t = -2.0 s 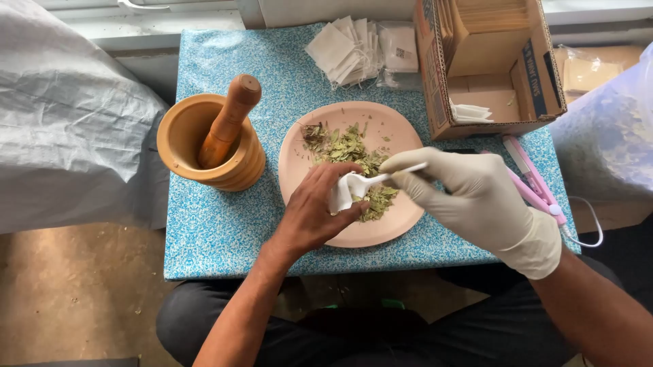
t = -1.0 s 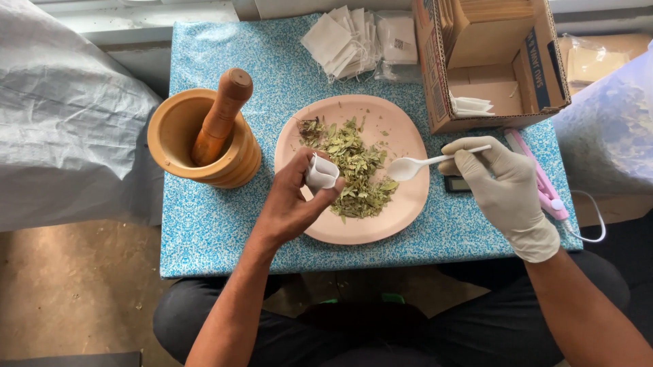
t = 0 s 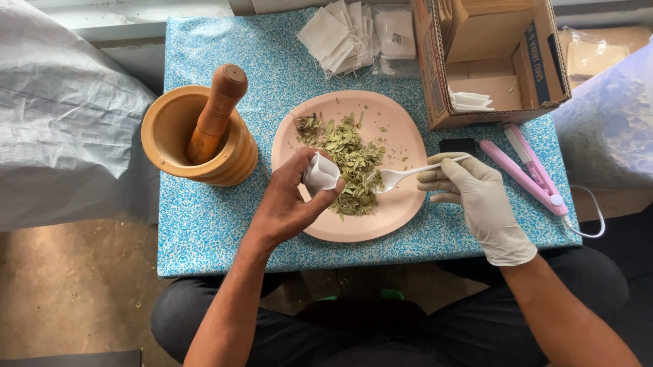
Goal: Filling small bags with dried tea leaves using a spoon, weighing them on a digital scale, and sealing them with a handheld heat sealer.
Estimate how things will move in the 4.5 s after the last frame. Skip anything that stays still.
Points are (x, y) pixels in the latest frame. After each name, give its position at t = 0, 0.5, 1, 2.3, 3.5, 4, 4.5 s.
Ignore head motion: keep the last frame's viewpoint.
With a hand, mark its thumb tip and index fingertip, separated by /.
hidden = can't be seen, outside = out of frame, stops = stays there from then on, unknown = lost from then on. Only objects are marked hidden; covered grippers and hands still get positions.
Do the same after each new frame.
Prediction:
white plastic spoon: (416, 171) (432, 171) (408, 174) (400, 163) (420, 138) (415, 149) (407, 165)
small white tea bag: (321, 173) (323, 176) (325, 176) (340, 185) (317, 162) stops
left hand: (340, 187)/(331, 167) (338, 191)/(338, 166) (340, 192)/(342, 162) (355, 199)/(345, 169) (336, 174)/(325, 154) stops
right hand: (444, 160)/(429, 160) (459, 158)/(444, 161) (432, 163)/(417, 164) (423, 161)/(409, 150) (440, 137)/(432, 130) (435, 144)/(423, 142) (422, 164)/(412, 157)

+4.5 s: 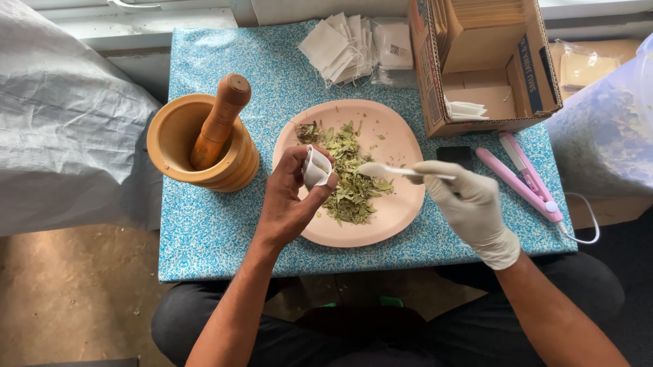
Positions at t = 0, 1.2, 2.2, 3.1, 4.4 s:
white plastic spoon: (405, 172) (404, 154) (426, 146) (389, 167) (404, 168)
small white tea bag: (315, 168) (320, 172) (329, 179) (351, 189) (348, 194)
left hand: (337, 179)/(324, 157) (336, 185)/(326, 157) (339, 194)/(334, 162) (348, 212)/(363, 166) (357, 208)/(360, 200)
right hand: (420, 172)/(409, 164) (422, 149)/(410, 146) (458, 134)/(443, 134) (407, 170)/(393, 158) (421, 165)/(412, 157)

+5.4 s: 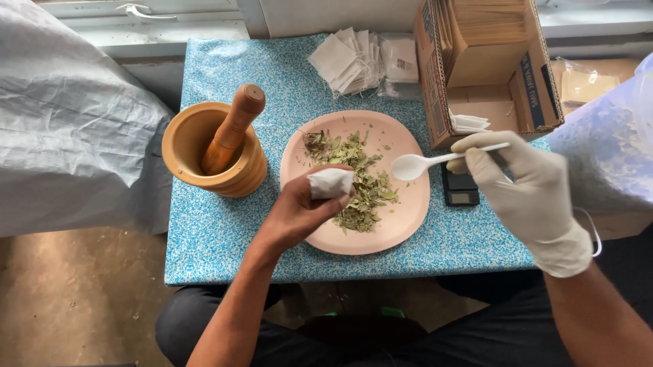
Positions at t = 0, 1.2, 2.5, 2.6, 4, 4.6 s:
white plastic spoon: (446, 157) (436, 171) (409, 168) (409, 170) (428, 165) (418, 177)
small white tea bag: (331, 183) (330, 183) (351, 199) (349, 198) (321, 171) (321, 170)
left hand: (349, 200)/(353, 174) (350, 194)/(349, 173) (365, 219)/(365, 209) (364, 216)/(361, 207) (306, 163)/(341, 166) (303, 163)/(336, 156)
right hand: (466, 152)/(459, 145) (468, 161)/(452, 161) (435, 166)/(419, 162) (435, 171)/(423, 162) (450, 162)/(438, 160) (435, 172)/(423, 169)

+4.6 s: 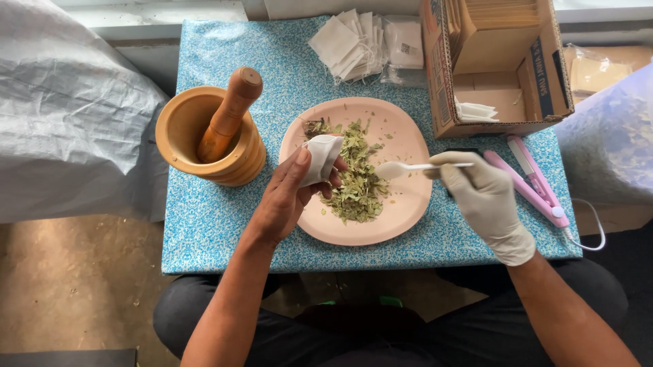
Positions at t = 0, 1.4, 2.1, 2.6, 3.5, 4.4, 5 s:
white plastic spoon: (421, 167) (432, 158) (430, 130) (397, 131) (430, 133) (419, 138) (415, 148)
left hand: (302, 151)/(336, 144) (304, 156)/(335, 139) (304, 154)/(335, 140) (302, 156)/(331, 140) (315, 162)/(333, 139) (321, 167)/(335, 138) (336, 176)/(340, 142)
right hand: (438, 163)/(426, 159) (454, 155)/(441, 152) (455, 128)/(441, 123) (416, 124)/(405, 122) (455, 129)/(443, 125) (441, 130)/(428, 131) (440, 137)/(426, 138)

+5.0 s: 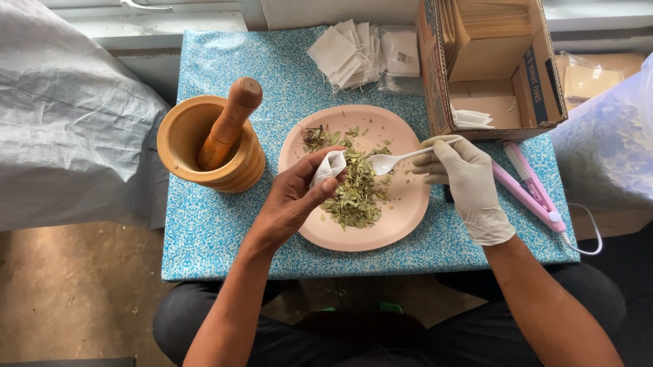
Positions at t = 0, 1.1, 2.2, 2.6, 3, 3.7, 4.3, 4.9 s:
white plastic spoon: (412, 154) (422, 139) (426, 140) (419, 147) (402, 158) (393, 170) (413, 170) (402, 181)
small white tea bag: (329, 170) (333, 178) (334, 178) (337, 180) (339, 186) (348, 184) (338, 170) (341, 169)
left hand: (335, 182)/(338, 149) (345, 193)/(345, 154) (346, 194)/(345, 153) (349, 196)/(350, 156) (352, 201)/(352, 156) (348, 201)/(355, 164) (345, 190)/(327, 132) (338, 185)/(346, 156)
right hand: (437, 143)/(423, 145) (445, 135)/(432, 132) (454, 127)/(438, 129) (456, 127)/(438, 135) (425, 147)/(411, 147) (415, 166)/(404, 158) (434, 168)/(433, 162) (420, 187)/(420, 179)

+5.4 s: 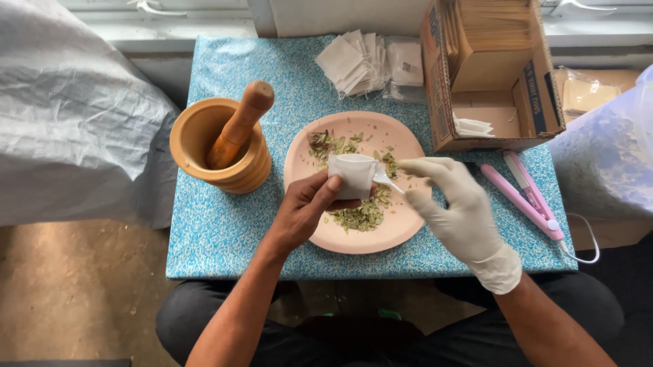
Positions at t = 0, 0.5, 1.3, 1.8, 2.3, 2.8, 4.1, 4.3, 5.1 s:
small white tea bag: (351, 176) (357, 181) (357, 180) (361, 182) (385, 190) (445, 162) (475, 166) (441, 188) (370, 176)
left hand: (338, 178)/(360, 172) (345, 186)/(363, 173) (341, 187)/(361, 181) (348, 183)/(366, 177) (373, 194)/(384, 182) (343, 173)/(353, 144) (335, 171)/(347, 160) (369, 203)/(373, 173) (356, 192)/(360, 180)
right hand: (403, 188)/(404, 163) (368, 170)/(365, 170) (394, 163)/(375, 147) (391, 179)/(390, 152) (387, 196)/(391, 175) (452, 172)/(461, 166) (489, 169)/(487, 164) (438, 189)/(433, 179) (507, 175)/(488, 165)

